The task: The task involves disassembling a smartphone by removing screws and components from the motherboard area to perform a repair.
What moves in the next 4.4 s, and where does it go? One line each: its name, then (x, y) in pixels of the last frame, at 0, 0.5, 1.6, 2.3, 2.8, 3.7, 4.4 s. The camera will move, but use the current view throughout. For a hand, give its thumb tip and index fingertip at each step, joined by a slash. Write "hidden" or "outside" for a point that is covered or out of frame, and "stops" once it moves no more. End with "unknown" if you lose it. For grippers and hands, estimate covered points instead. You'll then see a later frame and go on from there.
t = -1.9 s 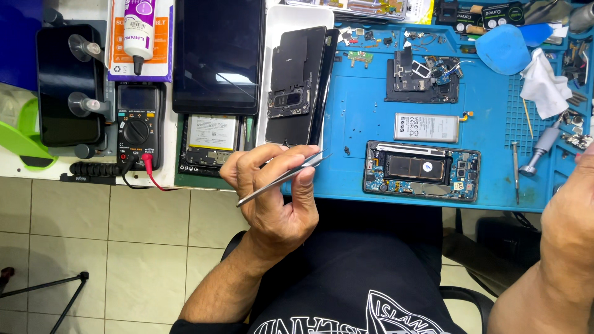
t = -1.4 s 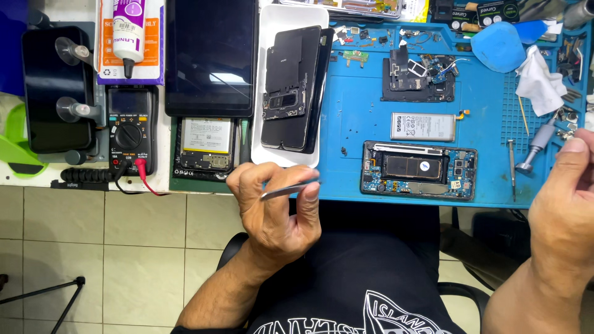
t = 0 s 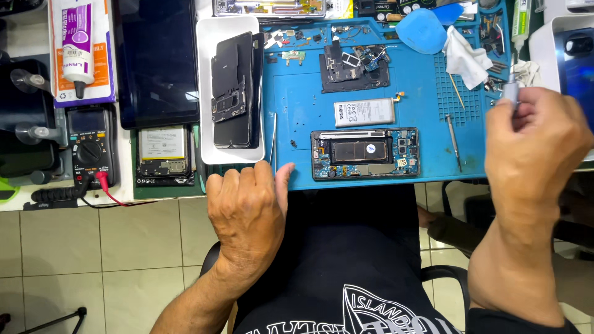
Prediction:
silver precision screwdriver with thick grip: (511, 93) (399, 215) (315, 101) (305, 105) (457, 131) (386, 171) (380, 171)
left hand: (291, 163)/(263, 191) (371, 222)/(360, 209) (359, 236)/(328, 241) (355, 233)/(323, 242) (363, 227)/(342, 226) (342, 201)/(333, 199) (340, 200)/(332, 198)
right hand: (501, 103)/(505, 109) (398, 225)/(392, 209) (326, 106)/(338, 74) (316, 108)/(326, 76) (448, 135)/(469, 126) (380, 177)/(394, 156) (378, 176)/(389, 158)

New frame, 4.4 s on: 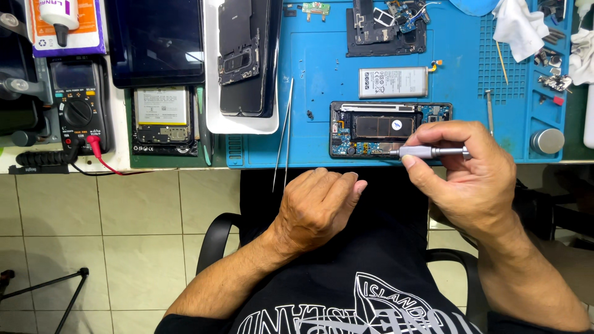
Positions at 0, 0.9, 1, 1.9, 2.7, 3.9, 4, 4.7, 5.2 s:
silver precision screwdriver with thick grip: (423, 151) (420, 139) (420, 139) (414, 142) hidden hidden hidden (387, 150) (392, 59)
left hand: (363, 181)/(354, 178) (360, 181)/(349, 183) (359, 181)/(348, 184) (359, 181)/(348, 182) (353, 180)/(352, 159) (340, 167)/(323, 140) stops
right hand: (406, 157)/(422, 136) (398, 142)/(416, 118) (399, 142)/(416, 118) (396, 144)/(412, 118) (382, 159)/(372, 121) (373, 157)/(380, 113) (375, 162)/(368, 115) (383, 168)/(370, 110) (369, 66)/(384, 27)

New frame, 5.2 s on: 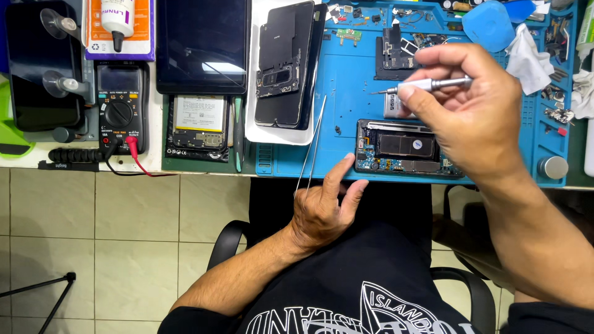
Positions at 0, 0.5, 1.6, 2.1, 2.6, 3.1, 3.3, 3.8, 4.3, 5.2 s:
silver precision screwdriver with thick grip: (422, 85) (383, 67) (401, 76) (405, 130) (399, 132) (398, 132) (397, 132) (398, 131) (398, 132) (400, 127)
right hand: (400, 90)/(417, 58) (363, 68)/(378, 47) (380, 80)/(400, 48) (392, 134)/(404, 99) (387, 136)/(395, 101) (387, 135)/(395, 101) (385, 137)/(394, 100) (386, 135)/(396, 101) (387, 135)/(396, 101) (385, 133)/(393, 97)

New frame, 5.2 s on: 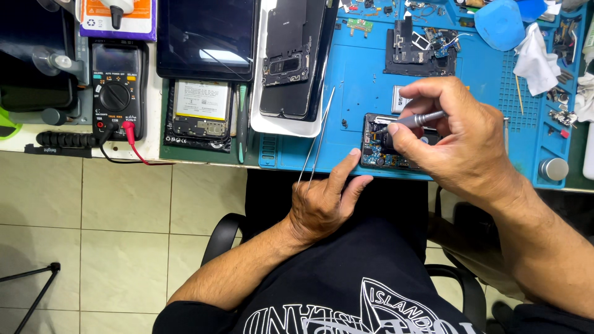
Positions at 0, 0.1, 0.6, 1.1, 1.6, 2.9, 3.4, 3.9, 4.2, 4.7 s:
silver precision screwdriver with thick grip: (411, 122) (411, 122) (413, 120) (411, 120) (413, 119) (411, 117) (399, 123) hidden hidden hidden
right hand: (395, 126)/(405, 90) (395, 126)/(405, 90) (394, 124)/(408, 89) (393, 123)/(406, 90) (394, 122)/(406, 90) (393, 119)/(407, 94) (387, 123)/(394, 98) (378, 128)/(372, 97) (380, 131)/(373, 108) (377, 125)/(387, 116)

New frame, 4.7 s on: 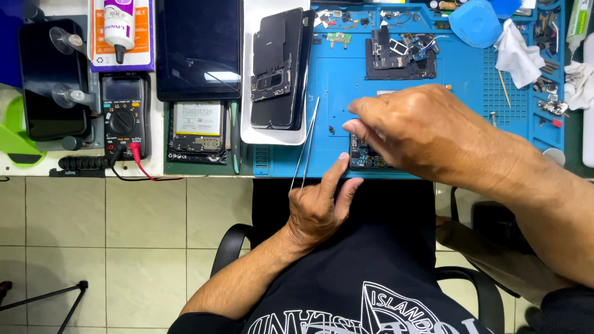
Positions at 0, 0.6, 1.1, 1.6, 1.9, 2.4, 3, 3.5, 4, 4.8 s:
silver precision screwdriver with thick grip: hidden hidden hidden (378, 106) (388, 60) (397, 56) (398, 113) (394, 114) (385, 119) hidden
right hand: (358, 130)/(366, 120) (346, 134)/(371, 127) (351, 130)/(364, 124) (364, 119)/(353, 94) (367, 65)/(376, 44) (378, 57)/(389, 35) (380, 115)/(383, 85) (375, 119)/(378, 92) (363, 120)/(366, 102) (365, 134)/(352, 125)

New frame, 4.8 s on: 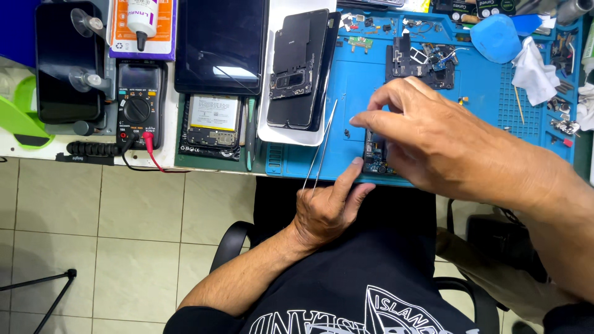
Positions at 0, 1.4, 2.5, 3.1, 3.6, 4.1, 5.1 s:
right hand: (383, 139)/(371, 130) (400, 142)/(399, 127) (402, 133)/(404, 123) (402, 129)/(399, 122) (388, 133)/(404, 138) (380, 138)/(373, 120) (368, 138)/(382, 129)

